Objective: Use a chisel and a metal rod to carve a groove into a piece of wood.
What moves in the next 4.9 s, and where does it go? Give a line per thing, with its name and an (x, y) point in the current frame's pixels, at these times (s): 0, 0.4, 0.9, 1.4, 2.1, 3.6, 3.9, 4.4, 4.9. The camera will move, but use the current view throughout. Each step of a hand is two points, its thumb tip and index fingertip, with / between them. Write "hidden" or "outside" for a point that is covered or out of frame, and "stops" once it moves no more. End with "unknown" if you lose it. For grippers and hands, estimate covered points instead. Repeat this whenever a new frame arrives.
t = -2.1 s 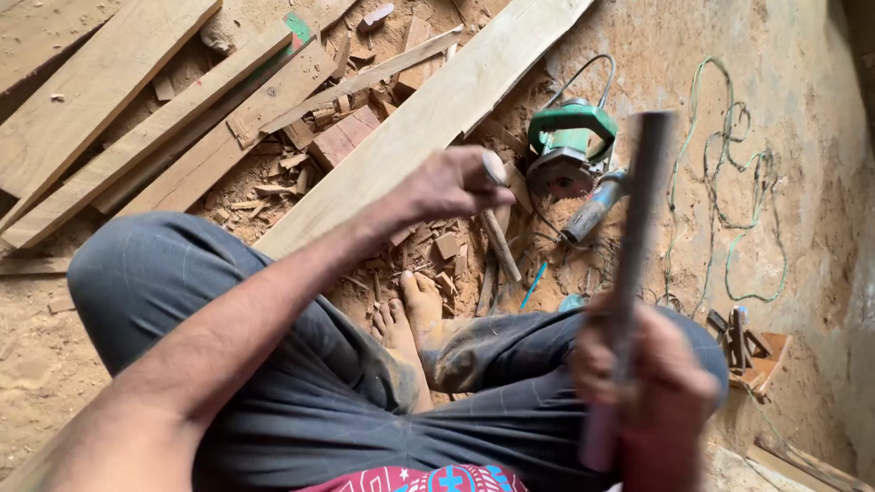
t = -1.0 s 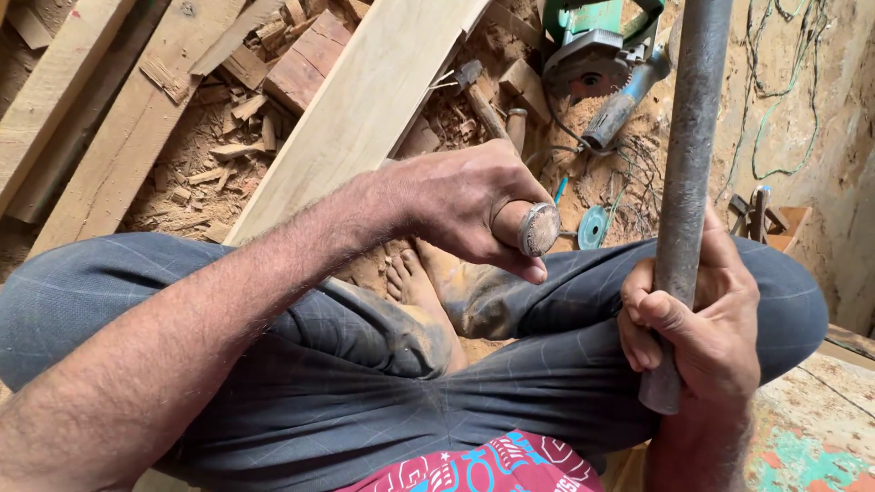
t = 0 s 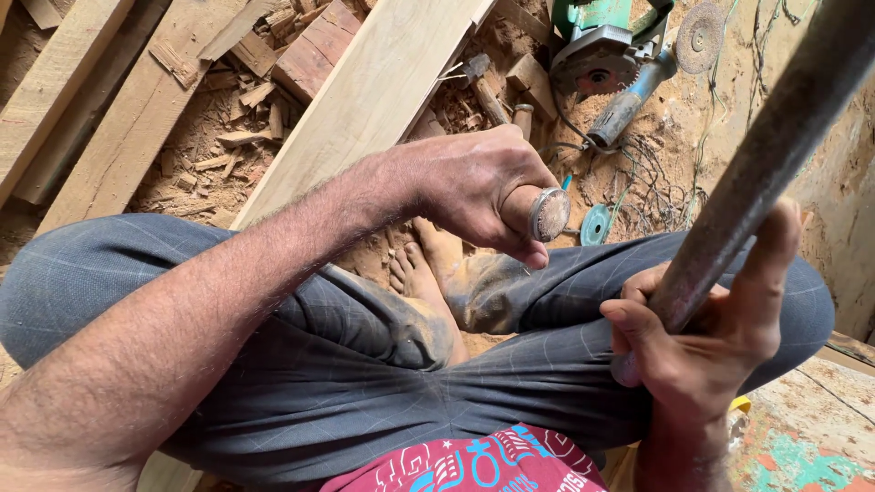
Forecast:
grey metal rod: (752, 171) (559, 152) (532, 159) (526, 166) (819, 203) (615, 153) (509, 188) (442, 206) (751, 204)
wide chisel with wooden handle: (529, 210) (522, 208) (502, 205) (494, 200) (485, 189) (486, 173) (459, 236) (435, 194) (543, 174)
left hand: (537, 271)/(514, 229) (531, 271)/(538, 224) (523, 267)/(539, 217) (529, 259)/(533, 207) (512, 246)/(483, 214) (527, 216)/(507, 194) (477, 292)/(453, 265) (444, 241)/(432, 236) (572, 235)/(543, 193)
right hand: (609, 302)/(779, 201) (545, 289)/(617, 222) (544, 278)/(592, 221) (538, 280)/(579, 223) (578, 288)/(622, 277) (559, 297)/(649, 233) (524, 312)/(571, 262) (518, 320)/(518, 267) (628, 301)/(763, 226)

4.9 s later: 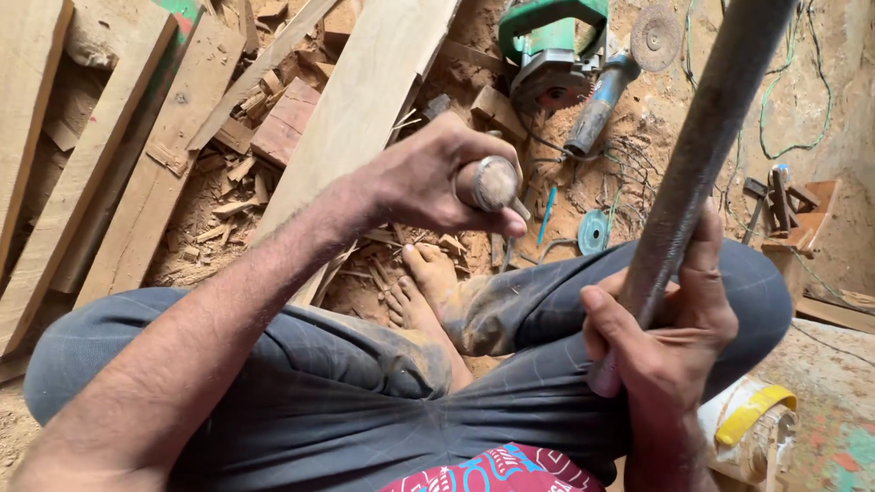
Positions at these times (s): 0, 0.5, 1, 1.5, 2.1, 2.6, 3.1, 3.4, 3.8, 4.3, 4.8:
grey metal rod: (688, 178) (681, 174) (680, 174) (673, 175) (513, 173) (496, 163) (477, 165) (587, 144) (717, 211) (711, 230) (615, 150)
wide chisel with wooden handle: (483, 184) (489, 194) (494, 214) (495, 206) (477, 199) (463, 197) (451, 196) (472, 167) (474, 172) (482, 205) (483, 203)
left hand: (521, 239)/(488, 202) (518, 246)/(495, 221) (513, 264)/(497, 238) (514, 255)/(494, 228) (500, 255)/(485, 222) (493, 251)/(497, 207) (488, 236)/(486, 186) (504, 210)/(483, 191) (507, 215)/(491, 201) (507, 236)/(482, 220) (491, 238)/(474, 220)
right hand: (590, 295)/(706, 197) (584, 293)/(686, 188) (583, 298)/(684, 186) (580, 298)/(685, 178) (535, 297)/(587, 227) (516, 291)/(545, 223) (508, 289)/(530, 215) (544, 284)/(615, 218) (588, 291)/(700, 239) (585, 292)/(693, 247) (542, 291)/(596, 246)

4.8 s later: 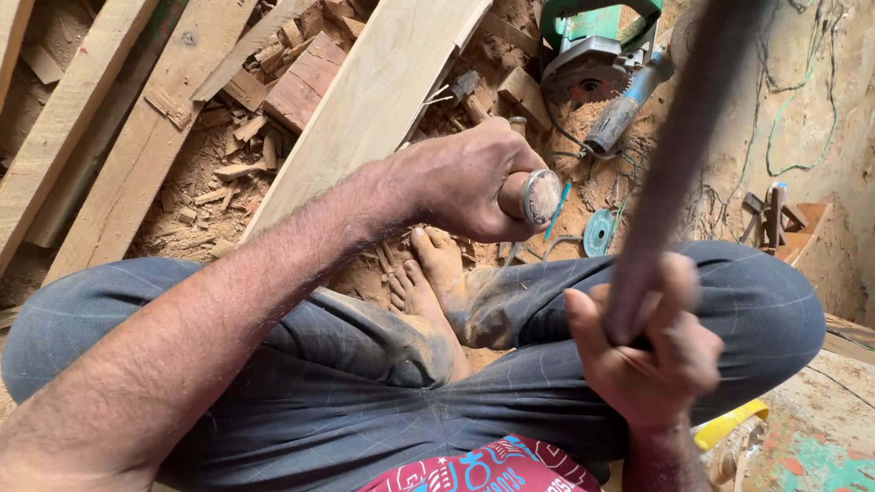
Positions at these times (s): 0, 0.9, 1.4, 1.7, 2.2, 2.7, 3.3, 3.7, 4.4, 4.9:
grey metal rod: (677, 157) (527, 179) (460, 162) (468, 166) (687, 178) (711, 193) (727, 186) (754, 205) (560, 148) (541, 144)
wide chisel with wooden handle: (525, 195) (477, 197) (447, 202) (449, 206) (552, 165) (549, 158) (547, 177) (548, 165) (525, 159) (500, 151)
left hand: (530, 233)/(513, 212) (499, 244)/(469, 221) (472, 231)/(466, 216) (467, 253)/(482, 218) (582, 226)/(566, 192) (573, 210)/(561, 182) (561, 219)/(555, 192) (557, 213)/(545, 183) (548, 213)/(559, 173) (533, 192)/(524, 168)
right hand: (575, 292)/(643, 253) (531, 281)/(547, 234) (516, 286)/(521, 222) (516, 288)/(526, 226) (592, 295)/(724, 224) (608, 301)/(733, 222) (607, 297)/(740, 216) (616, 303)/(768, 234) (546, 282)/(599, 215) (540, 274)/(583, 207)

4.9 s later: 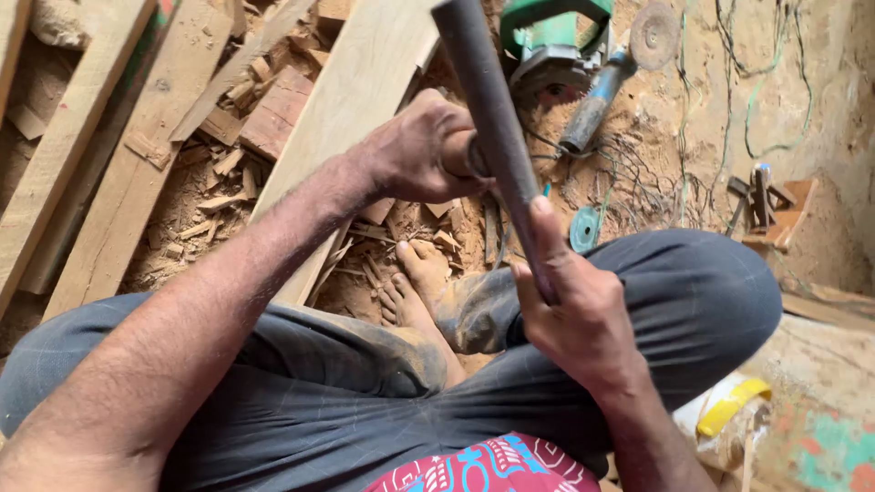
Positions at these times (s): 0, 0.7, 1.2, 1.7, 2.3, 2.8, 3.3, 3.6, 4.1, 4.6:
grey metal rod: (502, 144) (625, 151) (461, 147) (559, 171) (483, 168) (825, 178) (833, 157) (805, 136) (566, 48) (580, 21)
wide chisel with wooden handle: (463, 154) (445, 153) (424, 161) (485, 174) (434, 205) (489, 90) (522, 108) (514, 99) (493, 110) (464, 99)
left hand: (500, 191)/(489, 168) (479, 186)/(461, 173) (467, 190)/(465, 170) (521, 222)/(518, 186) (468, 245)/(471, 220) (542, 120)/(518, 104) (548, 147)/(538, 124) (538, 134)/(531, 114) (495, 145)/(512, 129) (491, 129)/(505, 115)
right hand: (518, 271)/(549, 202) (557, 268)/(648, 213) (512, 283)/(532, 217) (539, 283)/(611, 214) (522, 300)/(570, 245) (746, 255)/(741, 257) (790, 152)/(782, 211) (743, 138)/(732, 194) (568, 148)/(597, 71) (586, 125)/(632, 39)

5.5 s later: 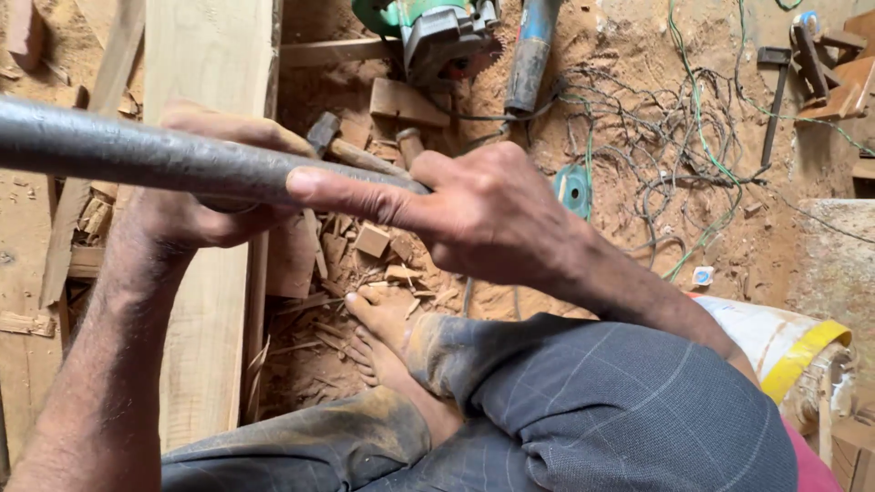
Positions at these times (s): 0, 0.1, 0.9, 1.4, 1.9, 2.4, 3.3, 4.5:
grey metal rod: (205, 161) (217, 144) (245, 99) (238, 107) (249, 91) (235, 100) (235, 128) (272, 118)
wide chisel with wooden handle: (226, 195) (217, 181) (226, 137) (267, 90) (253, 151) (260, 145) (262, 185) (316, 156)
left hand: (304, 184)/(308, 158) (301, 194)/(308, 170) (305, 152)/(312, 135) (321, 143)/(323, 117) (318, 161)/(317, 137) (301, 183)/(314, 161) (307, 200)/(318, 181) (358, 152)/(354, 121)
right hand: (413, 201)/(328, 181) (408, 197)/(327, 173) (397, 184)/(339, 137) (422, 191)/(354, 148) (453, 173)/(385, 146) (402, 187)/(339, 141) (431, 230)/(375, 173) (453, 179)/(392, 150)

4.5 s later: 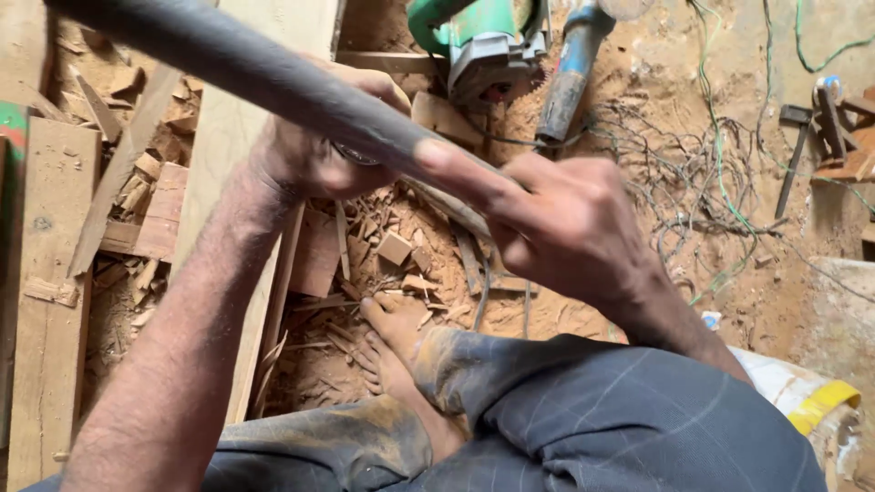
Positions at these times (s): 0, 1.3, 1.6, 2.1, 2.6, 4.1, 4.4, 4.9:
grey metal rod: (328, 107) (422, 424) stops
wide chisel with wooden handle: (355, 148) (143, 432) (96, 257) hidden outside (382, 293) (379, 288) (360, 279)
long pale wooden plank: (226, 178) (226, 178) (226, 178) (228, 199) (245, 157) (80, 238) stops
left hand: (397, 148)/(399, 116) (245, 369)/(222, 358) outside (253, 396)/(102, 358) (248, 377)/(138, 346) (477, 298)/(460, 241) (461, 300)/(463, 252) (476, 325)/(450, 265)
right hand: (491, 184)/(440, 149) (375, 289)/(329, 242) (300, 308)/(261, 283) unknown

